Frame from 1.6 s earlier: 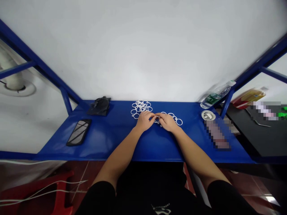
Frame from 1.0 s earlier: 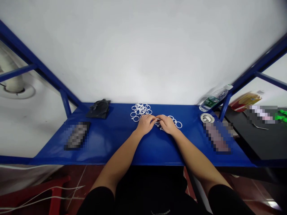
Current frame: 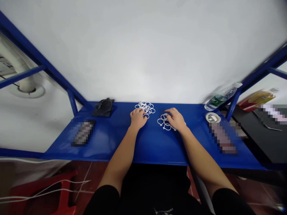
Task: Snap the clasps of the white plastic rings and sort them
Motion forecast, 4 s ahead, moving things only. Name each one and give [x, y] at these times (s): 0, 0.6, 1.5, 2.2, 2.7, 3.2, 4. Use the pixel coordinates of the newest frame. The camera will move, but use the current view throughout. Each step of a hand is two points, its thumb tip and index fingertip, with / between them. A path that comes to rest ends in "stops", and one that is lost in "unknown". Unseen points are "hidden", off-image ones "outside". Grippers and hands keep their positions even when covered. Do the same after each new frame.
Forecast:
white plastic ring: [146, 116] [146, 116] [157, 120] [158, 120] [157, 121] [168, 119] hidden
left hand: [145, 116]/[146, 114] [148, 117]/[147, 118] [158, 118]/[158, 116] [154, 119]/[159, 117] [154, 119]/[159, 117] [141, 113]/[140, 109] [144, 112]/[142, 113]
right hand: [168, 115]/[165, 111] [160, 121]/[159, 117] [162, 115]/[160, 115] [160, 118]/[159, 120] [159, 120]/[160, 122] [162, 120]/[165, 121] [160, 122]/[160, 121]

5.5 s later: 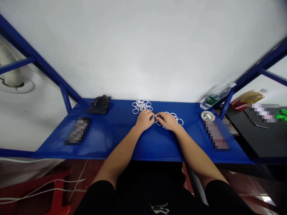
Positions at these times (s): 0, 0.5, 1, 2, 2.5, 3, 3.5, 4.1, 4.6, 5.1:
white plastic ring: [135, 111] [135, 111] [135, 111] [139, 110] [158, 119] [159, 121] [162, 118] hidden hidden hidden
white plastic ring: hidden hidden hidden hidden hidden hidden hidden [155, 111] [160, 116] [161, 116]
left hand: [153, 116]/[154, 117] [157, 118]/[157, 120] [157, 118]/[157, 120] [141, 107]/[141, 108] [157, 117]/[157, 119] [160, 119]/[158, 120] [151, 115]/[149, 112] [154, 114]/[155, 114] [159, 120]/[161, 120] [159, 118]/[160, 115]
right hand: [156, 118]/[156, 116] [160, 119]/[158, 121] [161, 120]/[158, 121] [163, 115]/[158, 113] [160, 118]/[157, 118] [162, 118]/[159, 120] [165, 115]/[160, 114] [163, 114]/[159, 111] [164, 115]/[158, 113] [165, 115]/[158, 112]

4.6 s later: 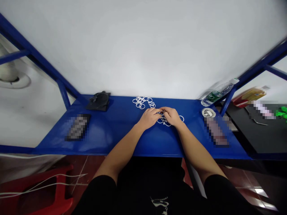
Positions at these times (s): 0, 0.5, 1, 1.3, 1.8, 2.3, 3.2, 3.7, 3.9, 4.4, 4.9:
white plastic ring: hidden hidden [152, 105] [152, 105] [151, 110] [152, 111] [150, 109] [159, 112] [160, 111] [162, 107] hidden
small bunch of white rings: hidden hidden hidden hidden hidden hidden [151, 106] [153, 105] [153, 106] [153, 104] [156, 107]
left hand: [160, 117]/[161, 117] [160, 115]/[161, 112] [160, 114]/[158, 105] [157, 113]/[156, 109] [153, 112]/[152, 110] [153, 112]/[153, 110] [150, 109]/[153, 105] [155, 111]/[157, 109] [157, 112]/[158, 110] [153, 110]/[156, 105] [156, 111]/[157, 109]
right hand: [165, 112]/[159, 110] [165, 112]/[159, 109] [168, 111]/[164, 113] [166, 113]/[160, 112] [165, 112]/[159, 110] [162, 112]/[159, 110] [165, 113]/[159, 113] [165, 112]/[160, 114] [165, 113]/[160, 115] [166, 112]/[161, 108] [162, 112]/[161, 107]

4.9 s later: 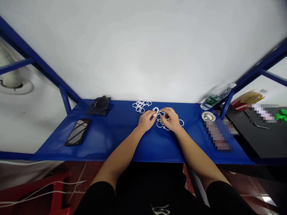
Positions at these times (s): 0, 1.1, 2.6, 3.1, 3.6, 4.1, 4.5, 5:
small bunch of white rings: [156, 111] [157, 114] [157, 117] [158, 118] [159, 118] [160, 118] [160, 117] [158, 115]
left hand: [156, 115]/[157, 113] [159, 117]/[158, 118] [156, 116]/[158, 107] [156, 117]/[159, 109] [158, 118]/[160, 111] [159, 119]/[161, 113] [158, 118]/[160, 113] [140, 112]/[141, 111]
right hand: [161, 116]/[160, 111] [162, 118]/[159, 117] [159, 117]/[155, 114] [159, 118]/[156, 116] [161, 120]/[159, 120] [162, 120]/[162, 121] [163, 118]/[161, 118] [165, 114]/[161, 111]

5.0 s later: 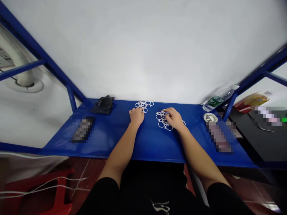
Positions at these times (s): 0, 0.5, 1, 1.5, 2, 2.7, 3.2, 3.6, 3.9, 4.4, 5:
white plastic ring: [139, 110] [160, 114] [160, 117] [161, 117] [161, 117] [159, 116] [159, 116] [159, 116] hidden hidden hidden
white plastic ring: [145, 110] [145, 110] [145, 110] [145, 110] [145, 110] [145, 110] [147, 112] [151, 112] [156, 113] stops
left hand: [142, 111]/[143, 110] [159, 117]/[160, 116] [159, 117]/[160, 116] [159, 117]/[161, 117] [161, 118]/[161, 117] [150, 115]/[149, 111] [151, 115]/[153, 113] [152, 114]/[156, 113] [160, 118]/[161, 114] [159, 117]/[160, 116] [160, 119]/[161, 117]
right hand: [167, 114]/[163, 111] [162, 116]/[159, 111] [162, 118]/[158, 117] [162, 118]/[161, 121] [164, 120]/[162, 120] [165, 118]/[159, 115] [165, 118]/[159, 114] [165, 116]/[161, 113] [163, 116]/[159, 114] [164, 118]/[158, 117] [164, 119]/[160, 119]

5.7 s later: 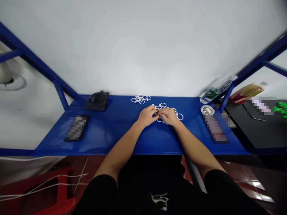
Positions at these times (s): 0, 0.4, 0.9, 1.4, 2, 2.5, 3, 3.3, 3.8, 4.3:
white plastic ring: hidden hidden hidden hidden hidden [138, 103] [140, 104] [138, 104] [136, 102] [151, 110]
left hand: [158, 115]/[158, 113] [155, 110]/[156, 108] [158, 112]/[158, 112] [160, 115]/[161, 110] [154, 109]/[151, 101] [150, 108]/[150, 106] [143, 106]/[144, 101] [142, 106]/[141, 103] [138, 100]/[138, 99] [153, 108]/[155, 108]
right hand: [162, 114]/[157, 116] [163, 112]/[157, 108] [161, 109]/[158, 105] [164, 108]/[160, 108] [162, 111]/[156, 109] [163, 111]/[156, 109] [165, 111]/[161, 113] [166, 110]/[160, 109] stops

